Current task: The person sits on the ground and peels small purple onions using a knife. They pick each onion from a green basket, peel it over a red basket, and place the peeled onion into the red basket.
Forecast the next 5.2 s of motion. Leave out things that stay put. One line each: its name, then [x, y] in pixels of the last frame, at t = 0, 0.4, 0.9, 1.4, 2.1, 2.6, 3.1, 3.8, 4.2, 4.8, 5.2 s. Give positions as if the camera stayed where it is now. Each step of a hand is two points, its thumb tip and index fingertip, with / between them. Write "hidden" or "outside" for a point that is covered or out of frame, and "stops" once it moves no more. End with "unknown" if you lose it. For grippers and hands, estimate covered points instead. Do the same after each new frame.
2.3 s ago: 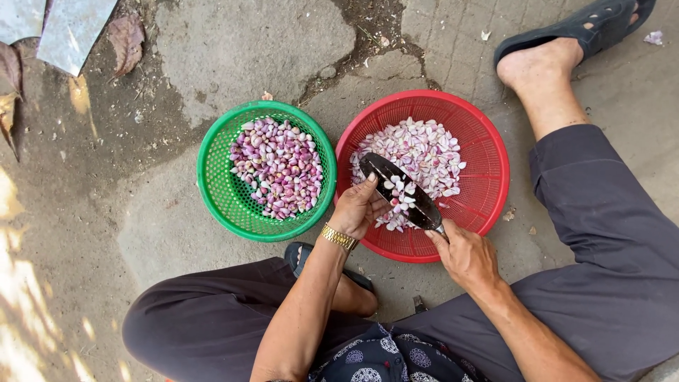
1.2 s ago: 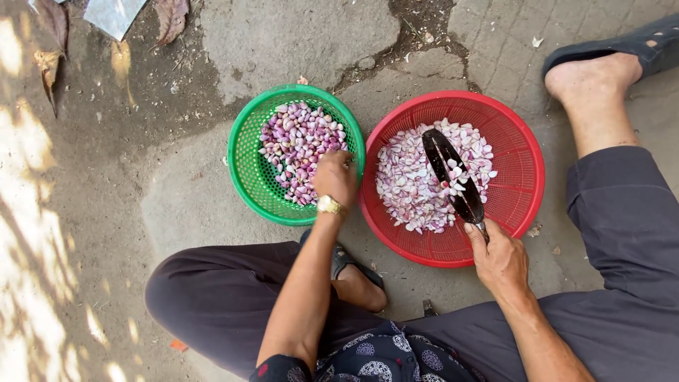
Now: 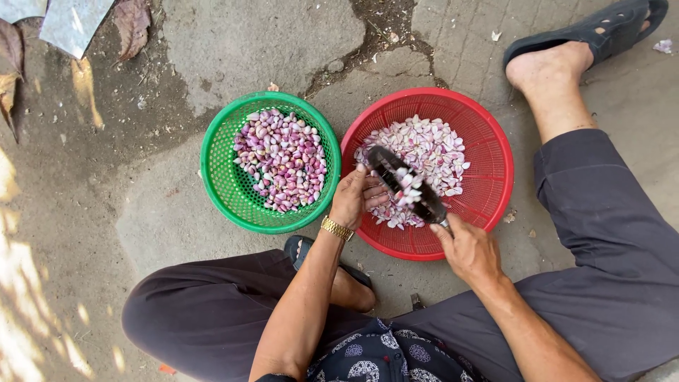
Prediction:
dark slotted slicing knife: [408, 188] [408, 190] [412, 183] [408, 188] [419, 177] [399, 192] [413, 178] [402, 194] stops
left hand: [361, 167]/[376, 172] [379, 176]/[391, 181] [387, 184]/[398, 188] [385, 180]/[391, 186] [314, 177]/[307, 174] [367, 171]/[374, 165] [390, 187]/[394, 171] [380, 181]/[387, 183] [386, 184]/[392, 186] [380, 179]/[384, 179] [378, 177]/[388, 186]
right hand: [588, 36]/[555, 19] [595, 36]/[557, 26] [606, 31]/[560, 28] [602, 31]/[555, 23] [604, 30]/[559, 15] [588, 33]/[556, 21] [597, 30]/[557, 22] [599, 28]/[559, 23] [604, 28]/[562, 22] [612, 26]/[563, 22] [603, 25]/[554, 13]

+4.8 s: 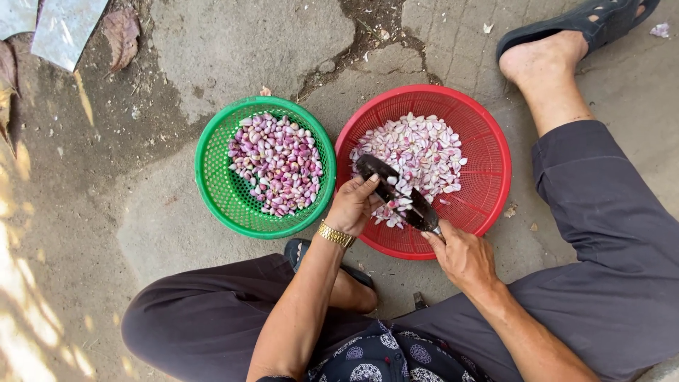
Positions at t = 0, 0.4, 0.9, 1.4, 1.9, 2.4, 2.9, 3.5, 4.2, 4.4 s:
dark slotted slicing knife: [401, 195] [404, 191] [403, 192] [428, 172] [437, 168] [407, 171] [388, 191] [416, 171] [416, 177] [403, 185]
left hand: [374, 181]/[379, 181] [373, 179]/[384, 187] [373, 179]/[387, 181] [344, 167]/[345, 178] [373, 142]/[375, 132] [359, 147]/[364, 145] [359, 179]/[367, 173] [385, 186]/[383, 180] [318, 153]/[317, 156] [346, 161]/[346, 157]
right hand: [603, 16]/[554, 13] [595, 15]/[545, 4] [599, 15]/[547, 9] [595, 16]/[546, 13] [595, 6]/outside [425, 220]/[427, 227] [419, 231]/[429, 223] [442, 214]/[454, 200] [437, 221]/[442, 217] [428, 225]/[437, 219]

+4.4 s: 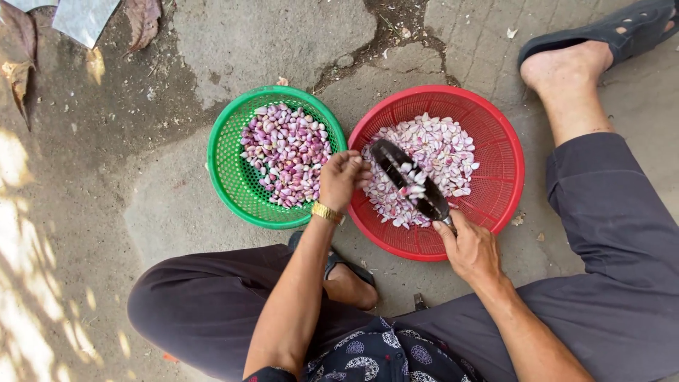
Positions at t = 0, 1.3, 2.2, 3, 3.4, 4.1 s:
dark slotted slicing knife: [413, 184] [413, 194] [435, 174] [424, 183] [422, 180] [413, 192]
left hand: [357, 156]/[357, 152] [390, 176]/[396, 171] [318, 167]/[321, 166] [373, 163]/[384, 171] [388, 174]/[403, 179] [382, 170]/[390, 170]
right hand: [436, 225]/[444, 219] [439, 236]/[447, 233] [451, 221]/[460, 222] [443, 228]/[451, 225] [445, 220]/[452, 226] [439, 232]/[448, 227]

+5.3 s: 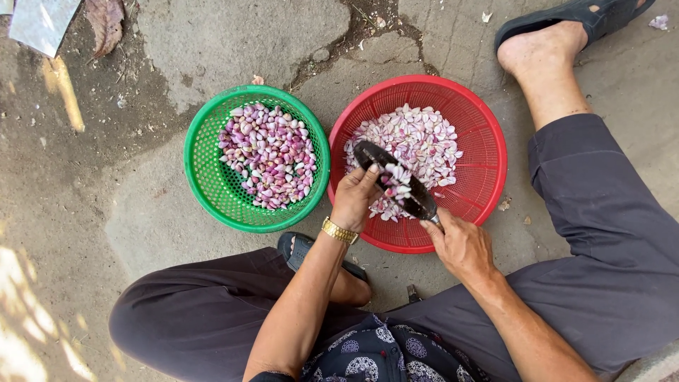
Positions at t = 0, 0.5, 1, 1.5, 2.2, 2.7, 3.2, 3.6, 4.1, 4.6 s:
dark slotted slicing knife: [398, 184] [400, 181] [412, 162] [406, 169] [395, 193] [407, 174] [399, 183] [396, 185] [406, 178] [407, 177]
left hand: [376, 166]/[382, 167] [372, 166]/[382, 172] [304, 161]/[305, 160] [311, 173]/[307, 172] [344, 158]/[367, 166] [377, 171]/[392, 176] [376, 172]/[381, 177] [368, 168]/[373, 165] [380, 175]/[389, 179] [383, 180]/[387, 185]
right hand: [429, 221]/[435, 219] [426, 222]/[437, 216] [438, 209]/[449, 194] [430, 214]/[438, 204] [425, 229]/[430, 225] [432, 214]/[439, 216] [429, 224]/[437, 220] [427, 225]/[434, 220] [433, 218]/[439, 218] [429, 222]/[439, 224]

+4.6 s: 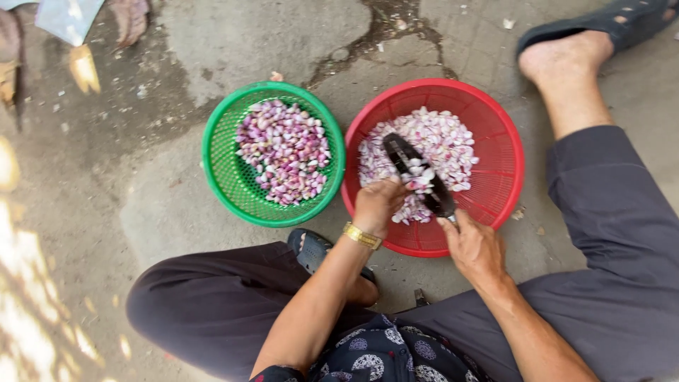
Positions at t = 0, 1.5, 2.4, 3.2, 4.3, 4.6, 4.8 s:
dark slotted slicing knife: [421, 178] [416, 185] [406, 197] [412, 187] [414, 180] stops
left hand: [397, 180]/[401, 185] [366, 168]/[367, 176] [370, 167]/[388, 174] [387, 177]/[396, 175] [311, 177]/[303, 173] [305, 171]/[302, 169] [319, 151]/[325, 149]
right hand: [441, 223]/[452, 226] [441, 227]/[446, 228] [436, 236]/[441, 238] [441, 228]/[446, 230] [438, 220]/[445, 223] stops

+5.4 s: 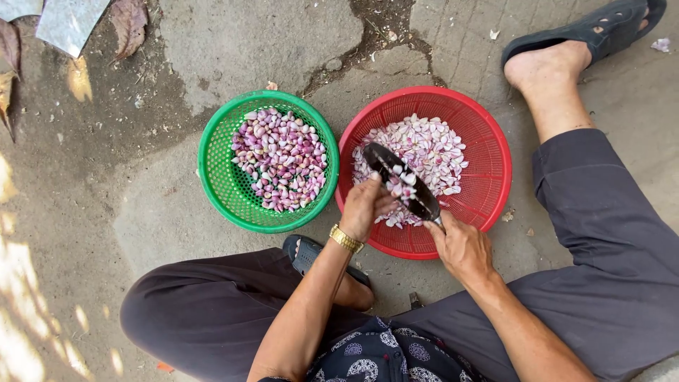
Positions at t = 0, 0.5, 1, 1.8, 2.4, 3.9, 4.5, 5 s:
dark slotted slicing knife: [404, 185] [400, 195] [402, 195] [403, 196] [422, 178] [402, 191] stops
left hand: [377, 173]/[389, 181] [373, 175]/[379, 175] [380, 173]/[388, 179] [379, 177]/[385, 179] [328, 164]/[329, 161] [370, 174]/[386, 183] [376, 177]/[382, 191] [382, 183]/[386, 179]

